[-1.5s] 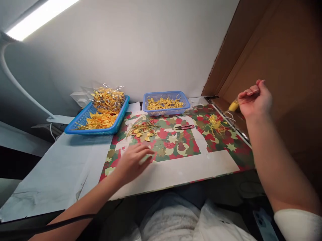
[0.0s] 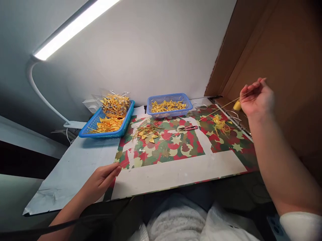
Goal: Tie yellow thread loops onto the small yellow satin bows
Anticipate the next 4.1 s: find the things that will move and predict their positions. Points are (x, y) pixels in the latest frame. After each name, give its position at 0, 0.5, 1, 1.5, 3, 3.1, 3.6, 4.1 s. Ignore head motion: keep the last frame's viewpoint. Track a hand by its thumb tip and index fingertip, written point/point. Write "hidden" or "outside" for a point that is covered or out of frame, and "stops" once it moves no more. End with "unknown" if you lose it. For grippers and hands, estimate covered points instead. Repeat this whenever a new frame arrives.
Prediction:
long yellow thread: (200, 119) (201, 117) (199, 116) (214, 122) (173, 138) (174, 137) (179, 128) (184, 118)
left hand: (121, 167)/(113, 180) (117, 163)/(112, 173) (111, 159)/(108, 167) (132, 142)/(132, 137) (95, 173)/(89, 183) (96, 173)/(90, 184) (93, 172)/(91, 174) (171, 112)/(172, 107)
right hand: (263, 80)/(262, 79) (268, 76)/(267, 76) unknown

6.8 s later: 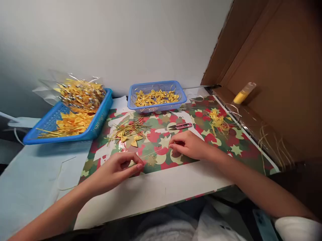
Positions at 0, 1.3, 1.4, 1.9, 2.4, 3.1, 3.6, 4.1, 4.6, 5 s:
long yellow thread: (151, 155) (131, 145) (132, 144) (131, 144) (127, 147) (125, 151) (124, 151) (124, 153) (121, 157) (119, 157)
pink thread snips: (181, 127) (181, 127) (181, 127) (180, 127) (176, 131) (173, 138) (171, 137) (174, 132) (220, 108) (191, 129)
left hand: (144, 165)/(141, 172) (165, 136)/(166, 146) (165, 136)/(166, 147) (166, 138)/(169, 147) (160, 134)/(165, 143) (163, 138)/(169, 144) (163, 139)/(168, 144) (169, 152)/(175, 157) (170, 149)/(174, 157) (154, 132)/(170, 135)
right hand: (170, 146)/(172, 152) (179, 129)/(180, 138) (180, 128)/(181, 138) (183, 128)/(187, 126) (180, 137)/(173, 135) (177, 139)/(183, 148) (177, 136)/(183, 147) (169, 144)/(173, 140) (208, 121)/(219, 120) (191, 131)/(198, 135)

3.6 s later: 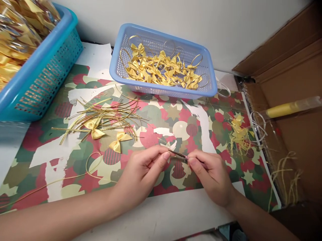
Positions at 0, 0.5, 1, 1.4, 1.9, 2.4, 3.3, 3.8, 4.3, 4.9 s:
long yellow thread: (92, 174) (91, 176) (85, 179) (76, 191) (73, 198) hidden (1, 226) (48, 196) (55, 196) (55, 195)
pink thread snips: (182, 157) (186, 146) (272, 130) (208, 143) hidden hidden (204, 140) stops
left hand: (168, 155)/(174, 163) (174, 183)/(182, 193) (177, 182)/(180, 191) (159, 156)/(180, 150) (157, 152)/(180, 149) (171, 134)/(185, 157) (157, 145)/(158, 148) (163, 161)/(166, 164) (162, 163)/(162, 171) (158, 160)/(156, 171)
right hand: (191, 156)/(195, 173) (171, 155)/(179, 154) (234, 135)/(251, 142) (204, 141)/(211, 149) (175, 175)/(175, 167) (166, 168)/(157, 168) (169, 158)/(166, 165) (169, 158)/(165, 164) (158, 167)/(161, 163) (161, 161)/(167, 167)

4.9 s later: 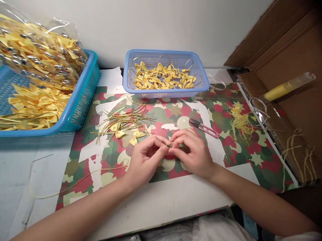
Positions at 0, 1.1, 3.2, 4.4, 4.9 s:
long yellow thread: (103, 169) (103, 169) (119, 166) (103, 169) (103, 169)
left hand: (167, 146)/(167, 155) (167, 147)/(164, 157) (167, 144)/(160, 151) (169, 144)/(164, 155) (169, 143)/(167, 153)

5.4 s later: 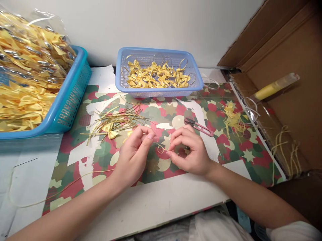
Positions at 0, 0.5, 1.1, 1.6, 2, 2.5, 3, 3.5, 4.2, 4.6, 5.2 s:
left hand: (152, 133)/(153, 140) (161, 142)/(163, 138) (153, 133)/(151, 133) (148, 129)/(144, 129) (146, 125)/(142, 127) (150, 133)/(148, 135) (176, 148)/(172, 156) (175, 148)/(170, 157) (172, 142)/(172, 146) (169, 140)/(165, 151) (165, 136)/(156, 151)
right hand: (169, 150)/(171, 154) (166, 149)/(161, 155) (166, 151)/(165, 159) (166, 151)/(166, 158) (166, 152)/(166, 159) (172, 144)/(168, 151) (173, 140)/(168, 147) (171, 141)/(169, 150) (166, 147)/(165, 156) (166, 148)/(162, 158) (166, 150)/(163, 158)

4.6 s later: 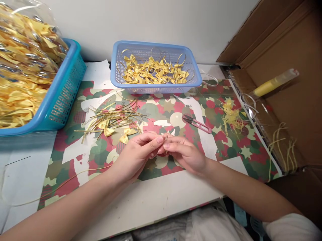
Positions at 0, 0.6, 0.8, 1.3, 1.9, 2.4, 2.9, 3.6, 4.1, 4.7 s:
left hand: (166, 137)/(162, 148) (162, 133)/(153, 148) (162, 132)/(153, 147) (160, 130)/(153, 146) (157, 129)/(149, 144) (156, 128)/(148, 143) (157, 128)/(150, 141) (160, 130)/(155, 139) (160, 134)/(157, 140) (160, 133)/(155, 141)
right hand: (162, 145)/(159, 155) (163, 147)/(160, 155) (164, 147)/(160, 155) (164, 147)/(159, 156) (165, 147)/(160, 155) (168, 144)/(160, 154) (164, 148)/(162, 155) (164, 147)/(159, 153) (160, 152)/(158, 154) (162, 152)/(161, 159)

